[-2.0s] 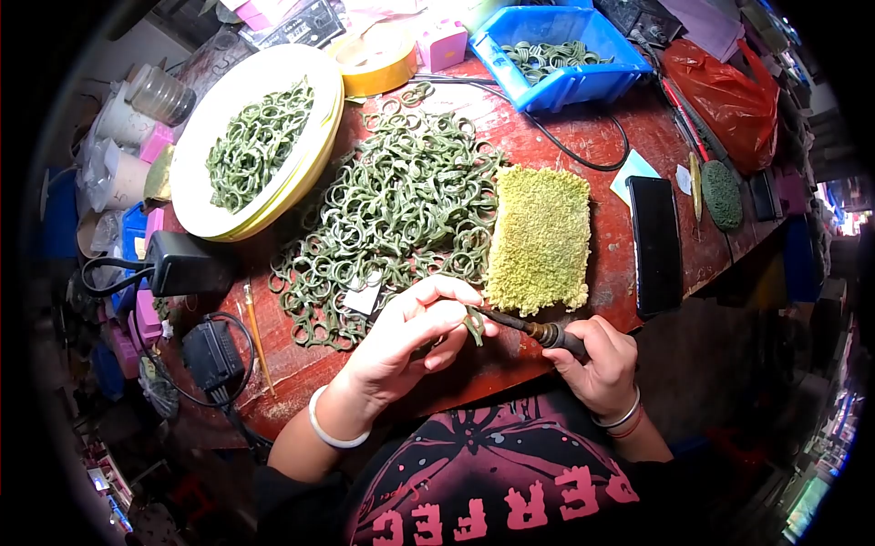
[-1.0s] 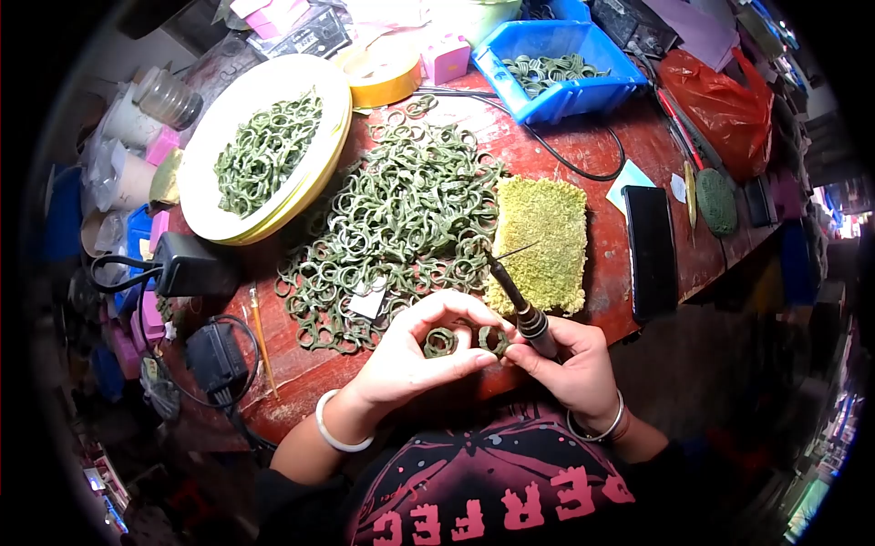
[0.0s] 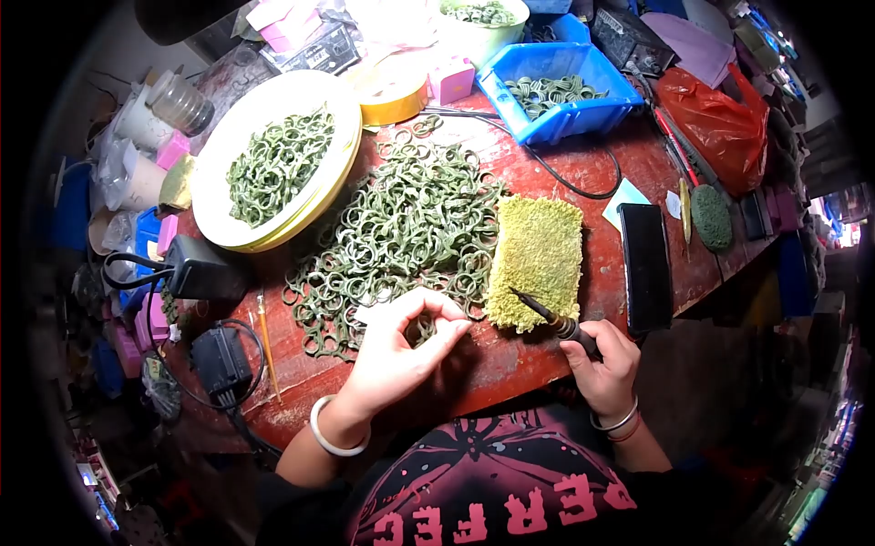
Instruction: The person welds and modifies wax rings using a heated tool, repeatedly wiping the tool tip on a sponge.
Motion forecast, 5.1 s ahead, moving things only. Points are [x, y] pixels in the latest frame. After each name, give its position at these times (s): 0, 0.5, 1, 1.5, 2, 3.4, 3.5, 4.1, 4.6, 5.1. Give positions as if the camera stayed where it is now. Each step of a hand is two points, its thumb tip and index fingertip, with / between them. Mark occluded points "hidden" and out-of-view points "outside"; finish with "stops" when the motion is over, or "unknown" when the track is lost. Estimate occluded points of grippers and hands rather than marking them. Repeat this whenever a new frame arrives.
soldering iron with dark handle: [565, 326] [558, 326] [492, 318] [480, 331] [454, 369] [534, 345] [523, 355] [463, 400] [576, 330] [549, 351]
handful of green wax rings: [421, 329] [433, 339] [445, 349] [440, 342] [443, 334] [459, 342] [475, 346] [477, 349] [458, 342] [465, 338]
left hand: [462, 325]/[457, 317] [469, 340]/[460, 317] [484, 355]/[482, 337] [470, 338]/[476, 317] [469, 327]/[476, 312] [446, 316]/[463, 314] [462, 333]/[474, 316] [476, 344]/[488, 340] [448, 328]/[481, 318] [449, 325]/[474, 315]
right hand: [556, 342]/[578, 336] [549, 343]/[572, 335] [487, 341]/[500, 318] [504, 346]/[505, 314] [494, 367]/[491, 333] [524, 366]/[548, 350] [508, 370]/[532, 349] [507, 386]/[490, 359] [568, 349]/[587, 329] [545, 369]/[567, 352]

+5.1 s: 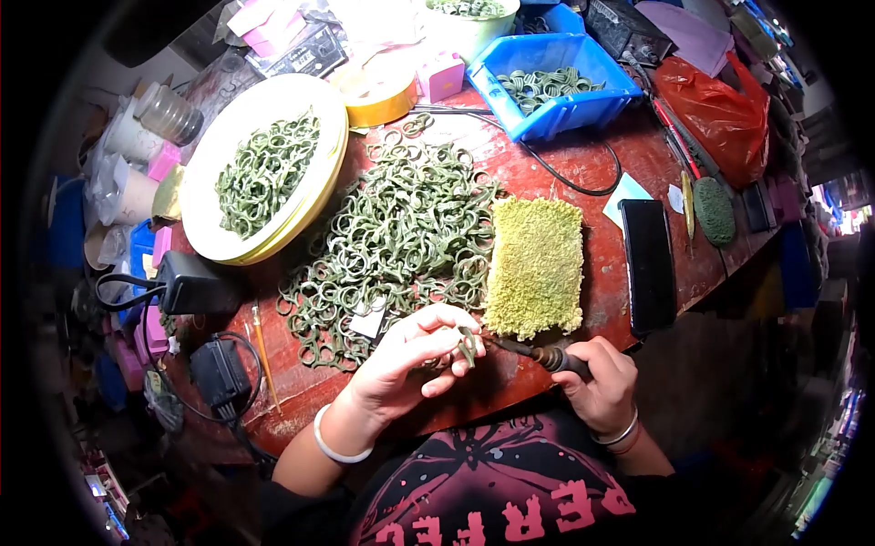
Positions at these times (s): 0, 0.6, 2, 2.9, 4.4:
soldering iron with dark handle: [550, 358] [540, 354] [544, 355] [571, 345] hidden
right hand: [545, 376]/[569, 358] [535, 371]/[561, 355] [538, 372]/[565, 357] [561, 363]/[585, 352] unknown

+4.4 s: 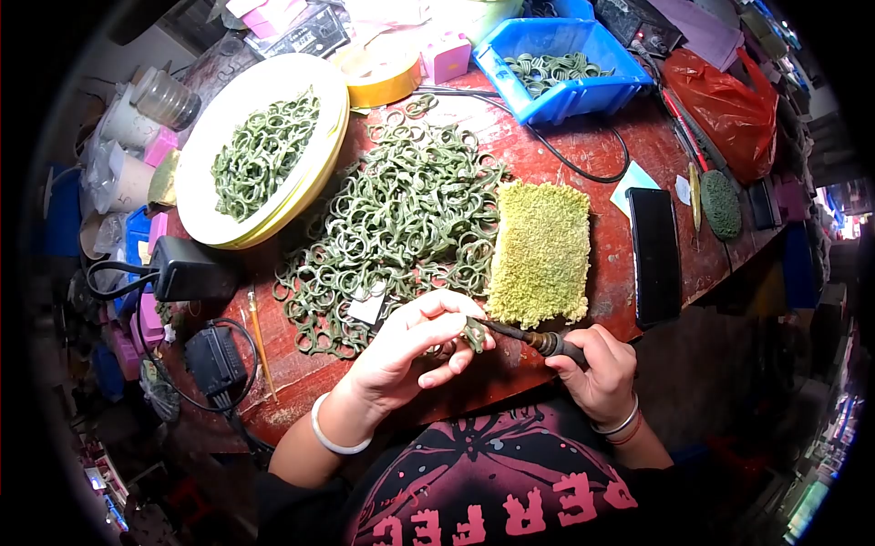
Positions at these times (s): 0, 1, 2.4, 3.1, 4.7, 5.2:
soldering iron with dark handle: hidden [584, 331] hidden [584, 318] [550, 344] [574, 322]
handful of green wax rings: [469, 336] [455, 333] [440, 356] [466, 345] [472, 339] [473, 340]
left hand: [455, 314]/[471, 314] [465, 346]/[469, 320] [463, 362]/[453, 354] [461, 320]/[482, 305] [462, 317]/[475, 318] [462, 322]/[479, 316]

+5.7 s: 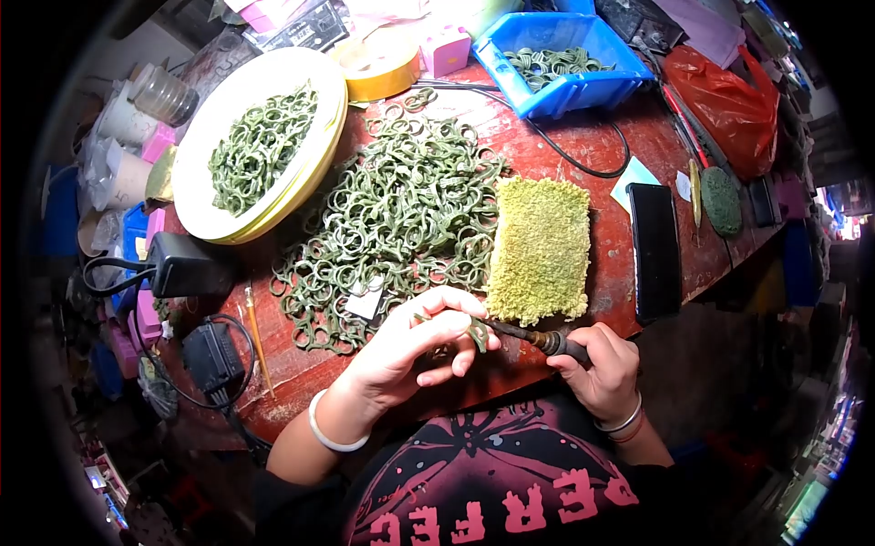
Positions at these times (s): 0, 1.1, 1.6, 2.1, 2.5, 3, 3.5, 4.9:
soldering iron with dark handle: [551, 343] [564, 340] [551, 343] [551, 342] [578, 317] [554, 343] [551, 341] [588, 314]
handful of green wax rings: [473, 334] [471, 333] [472, 334] [474, 335] [472, 333] [474, 335] [474, 335] [456, 340]
left hand: [461, 313]/[475, 310] [457, 312]/[477, 306] [456, 313]/[476, 308] [460, 316]/[478, 310] [457, 312]/[479, 312] [460, 315]/[477, 308] [460, 315]/[477, 308] [485, 361]/[487, 327]
right hand: [544, 360]/[571, 345] [555, 358]/[582, 342] [544, 362]/[572, 344] [543, 361]/[570, 344] [568, 337]/[596, 327] [546, 360]/[573, 344] [543, 361]/[571, 344] [581, 330]/[610, 327]

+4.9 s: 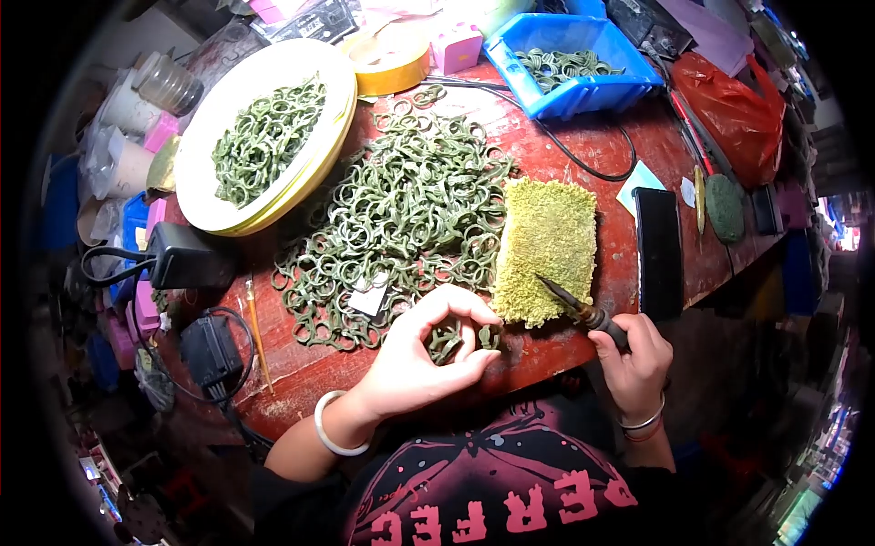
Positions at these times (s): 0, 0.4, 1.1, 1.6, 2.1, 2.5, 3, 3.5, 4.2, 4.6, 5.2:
soldering iron with dark handle: [592, 317] [588, 311] [559, 345] [558, 346] [557, 345] [555, 345] [524, 347] [481, 385] [563, 341] [547, 338] [546, 338]
handful of green wax rings: [461, 339] [462, 341] [474, 333] [477, 335] [478, 335] [476, 334] [463, 328] [483, 333] [474, 324] stops
left hand: [489, 361]/[493, 326] [483, 343]/[490, 316] [463, 310]/[486, 313] [466, 309]/[483, 313] [466, 315]/[485, 313] [463, 315]/[483, 310] [480, 329]/[494, 304] [479, 332]/[490, 317] [455, 304]/[481, 306] stops
right hand: [585, 332]/[613, 330] [585, 330]/[610, 328] [549, 362]/[575, 342] [546, 362]/[574, 344] [545, 364]/[574, 343] [545, 363]/[574, 345] [506, 360]/[528, 342] [522, 380]/[509, 349] [557, 355]/[581, 341] [541, 355]/[565, 339] [539, 353]/[565, 341]

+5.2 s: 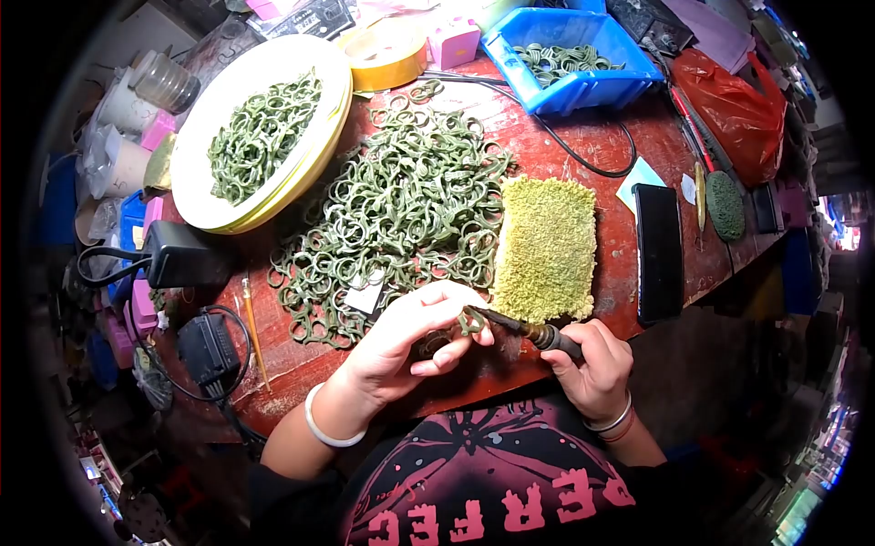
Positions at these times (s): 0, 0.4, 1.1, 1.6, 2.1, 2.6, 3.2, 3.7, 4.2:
soldering iron with dark handle: [544, 336] [547, 337] [548, 338] [545, 338] [545, 337] [583, 325] [585, 312] [587, 313] [604, 305]
handful of green wax rings: [468, 322] [468, 321] [467, 321] [466, 322] [466, 322] [470, 336] [436, 331] [430, 330] [462, 333]
left hand: [451, 296]/[478, 305] [451, 296]/[478, 305] [450, 296]/[477, 305] [445, 300]/[477, 300] [446, 300]/[478, 302] [462, 314]/[479, 314] [468, 318]/[462, 308] [460, 321]/[454, 310] [456, 325]/[476, 312]
right hand: [537, 352]/[563, 339] [538, 353]/[564, 340] [539, 354]/[566, 340] [538, 355]/[565, 340] [538, 354]/[564, 340] [571, 340]/[597, 331] [581, 326]/[605, 323] [578, 328]/[603, 322] [601, 321]/[626, 318]

